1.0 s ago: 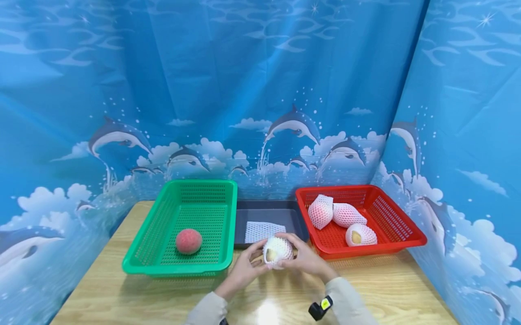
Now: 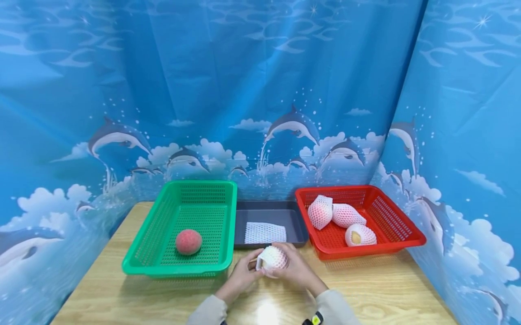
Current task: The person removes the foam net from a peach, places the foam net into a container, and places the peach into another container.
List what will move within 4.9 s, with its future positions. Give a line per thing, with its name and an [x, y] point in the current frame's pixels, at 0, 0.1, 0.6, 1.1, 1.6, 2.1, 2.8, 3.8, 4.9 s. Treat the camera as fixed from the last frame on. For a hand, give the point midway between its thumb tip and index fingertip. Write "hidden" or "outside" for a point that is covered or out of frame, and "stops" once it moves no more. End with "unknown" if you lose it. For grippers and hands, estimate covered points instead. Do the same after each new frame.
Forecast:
left hand: [263, 262] [262, 261] [263, 259] [263, 258] [263, 258] [262, 255] [258, 243] [225, 237] [250, 240]
right hand: [270, 258] [271, 257] [276, 256] [277, 256] [279, 256] [282, 254] [295, 240] [321, 235] [300, 243]

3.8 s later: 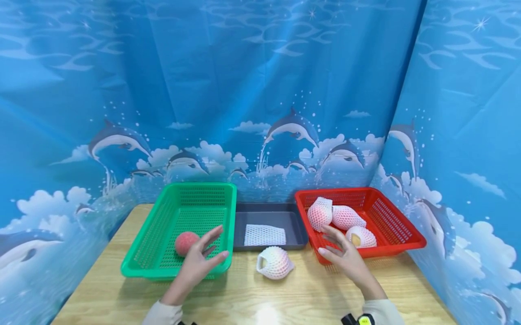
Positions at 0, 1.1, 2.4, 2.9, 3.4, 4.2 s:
left hand: [224, 239] [249, 242] [268, 259] [268, 259] [269, 260] [272, 254]
right hand: [321, 237] [299, 245] [277, 260] [275, 260] [275, 259] [279, 254]

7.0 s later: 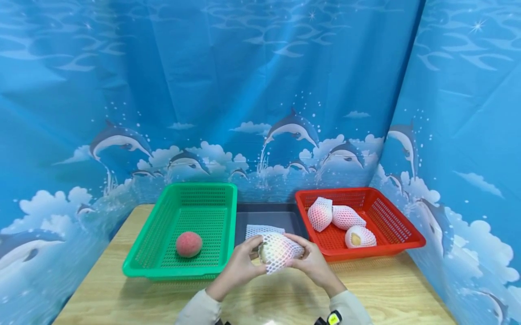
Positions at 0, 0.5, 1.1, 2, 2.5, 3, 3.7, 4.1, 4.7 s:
pink and yellow peach: [276, 252] [272, 253] [268, 256] [259, 252] [243, 248] [222, 244] [189, 244] [175, 249] [167, 251]
white foam net sleeve: [279, 251] [277, 253] [274, 253] [277, 249] [286, 241] [281, 231] [275, 222] [272, 220] [269, 217]
left hand: [267, 253] [269, 258] [263, 257] [258, 251] [242, 245] [221, 242] [189, 241] [175, 245] [167, 248]
right hand: [283, 248] [282, 251] [283, 251] [288, 246] [296, 238] [290, 229] [285, 217] [283, 214] [280, 215]

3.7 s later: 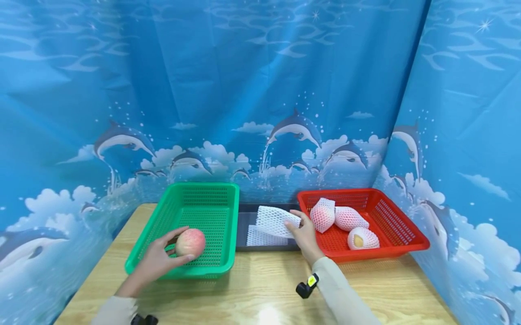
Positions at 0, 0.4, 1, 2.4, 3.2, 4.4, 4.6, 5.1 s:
pink and yellow peach: [190, 244] [177, 248] [169, 249] [176, 256] [175, 256] [171, 256] stops
white foam net sleeve: [277, 222] [273, 220] [271, 218] [267, 219] [265, 220] [274, 217] stops
left hand: [190, 241] [177, 244] [169, 247] [176, 251] [176, 249] [174, 246] [175, 244] [179, 240]
right hand: [287, 217] [285, 215] [282, 216] [281, 217] [280, 215] [289, 204] [298, 203] [325, 206]

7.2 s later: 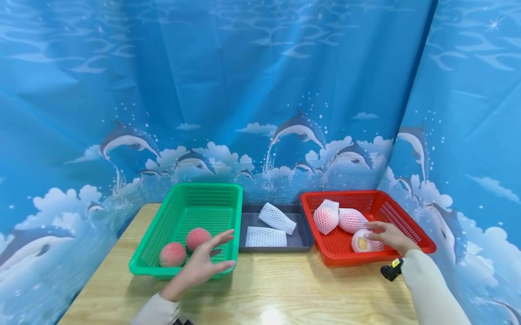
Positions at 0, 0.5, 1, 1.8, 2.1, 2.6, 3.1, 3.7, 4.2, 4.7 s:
peach in white foam net: [367, 241] [367, 242] [366, 242] [364, 242] [363, 242] [363, 237] [359, 230] [344, 223] [325, 224] [309, 232]
left hand: [234, 246] [244, 251] [250, 252] [250, 252] [249, 251] [247, 250] [251, 248] [260, 246] [268, 246] [275, 249]
right hand: [364, 231] [361, 235] [361, 238] [358, 240] [357, 239] [357, 233] [353, 223] [338, 218] [321, 219] [305, 227]

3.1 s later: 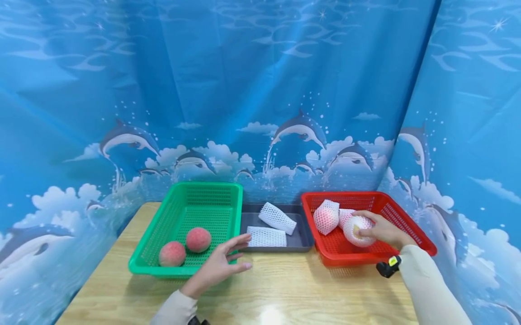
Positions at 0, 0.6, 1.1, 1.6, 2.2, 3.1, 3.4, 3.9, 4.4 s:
peach in white foam net: [360, 231] [345, 224] [326, 224] [310, 232] [295, 242] [283, 259] stops
left hand: [251, 249] [260, 247] [268, 247] [275, 250] [278, 253] [274, 262] stops
right hand: [353, 224] [338, 218] [321, 219] [305, 227] [292, 237] [279, 255] [276, 259] [273, 259] [278, 260]

